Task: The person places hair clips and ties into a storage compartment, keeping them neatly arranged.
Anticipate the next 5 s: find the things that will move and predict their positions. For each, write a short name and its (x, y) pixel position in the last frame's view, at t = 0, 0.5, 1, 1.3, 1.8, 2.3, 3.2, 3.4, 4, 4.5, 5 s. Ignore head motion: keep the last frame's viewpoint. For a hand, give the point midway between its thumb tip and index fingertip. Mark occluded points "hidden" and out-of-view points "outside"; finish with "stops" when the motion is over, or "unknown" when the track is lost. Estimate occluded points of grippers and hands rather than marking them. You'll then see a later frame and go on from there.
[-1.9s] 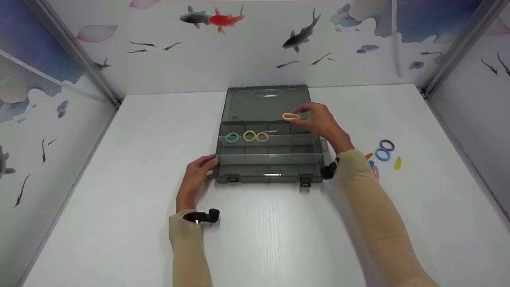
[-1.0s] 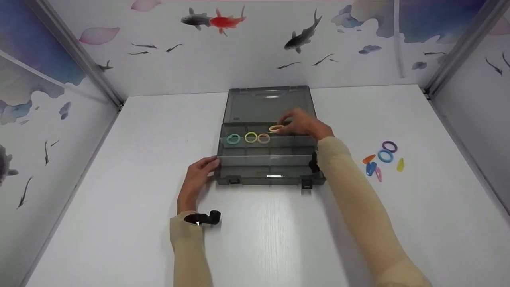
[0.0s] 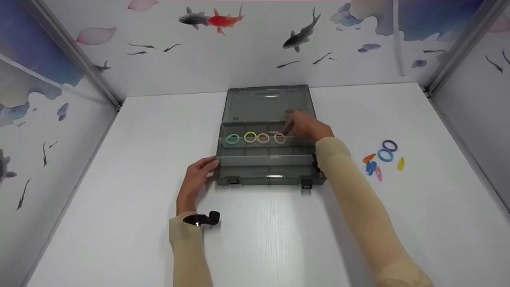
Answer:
purple hair tie: (390, 145) (390, 145) (390, 145) (390, 145) (390, 145) (390, 145) (389, 145) (390, 145) (389, 145) (390, 134) (371, 128)
right hand: (288, 136) (285, 133) (301, 128) (323, 127) (365, 120) (389, 127) (394, 146) (391, 146) (390, 146) (391, 135) (372, 130)

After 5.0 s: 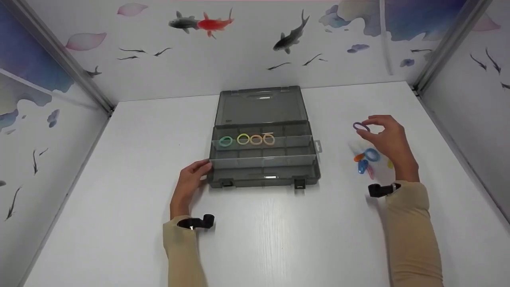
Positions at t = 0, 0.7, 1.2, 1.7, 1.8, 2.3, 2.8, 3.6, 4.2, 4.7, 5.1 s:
purple hair tie: (361, 127) (330, 131) (306, 120) (285, 117) (284, 116) (278, 128) (280, 136) (280, 141) stops
right hand: (363, 129) (331, 133) (308, 123) (288, 121) (286, 121) (282, 131) (285, 136) (290, 129) (321, 137) (356, 140) (370, 150)

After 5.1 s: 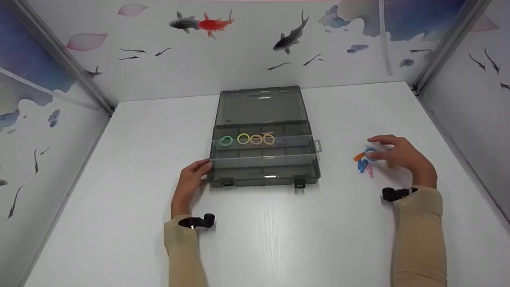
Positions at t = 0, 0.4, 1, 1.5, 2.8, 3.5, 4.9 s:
blue hair tie: (371, 154) (371, 154) (371, 152) (365, 144) (307, 124) (292, 125) (294, 136)
right hand: (369, 149) (371, 155) (372, 156) (364, 146) (310, 129) (296, 129) (304, 125)

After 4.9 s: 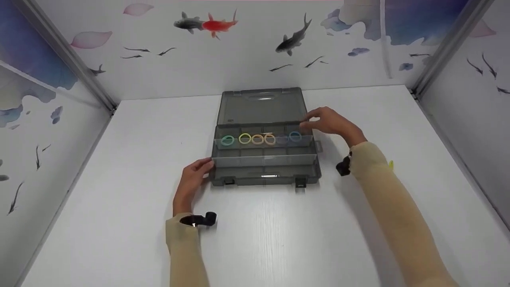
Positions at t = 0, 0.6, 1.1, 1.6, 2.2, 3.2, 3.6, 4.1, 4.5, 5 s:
orange hair clip: (359, 158) (359, 158) (359, 158) (359, 158) (357, 158) (347, 150) (331, 139) (300, 133) (271, 134) (242, 139)
right hand: (305, 125) (346, 134) (357, 154) (360, 157) (359, 160) (351, 153) (335, 142) (306, 137) (278, 137) (249, 142)

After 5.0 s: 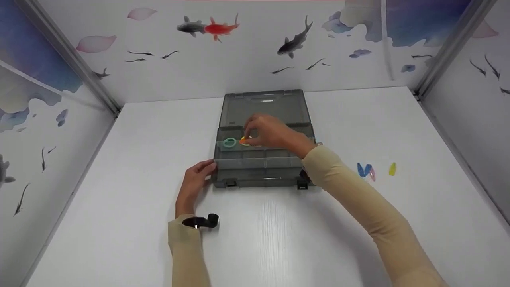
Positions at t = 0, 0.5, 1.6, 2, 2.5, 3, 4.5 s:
orange hair clip: (244, 141) (231, 143) hidden hidden (227, 158) stops
right hand: (250, 143) (237, 147) (229, 158) (230, 157) (230, 150) (251, 151) (376, 161)

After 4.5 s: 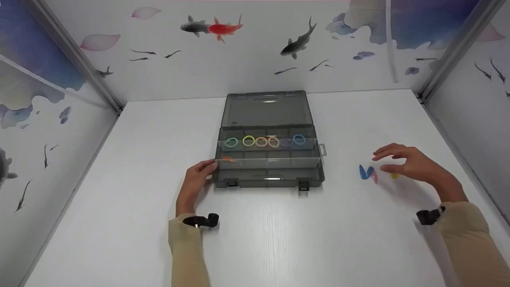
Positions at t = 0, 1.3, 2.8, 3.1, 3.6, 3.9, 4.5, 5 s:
yellow hair clip: (394, 174) (389, 170) (357, 140) (337, 138) (296, 127) (271, 127) (247, 142) (241, 147)
right hand: (378, 164) (396, 172) (362, 143) (343, 141) (303, 130) (279, 131) (255, 145) (248, 149)

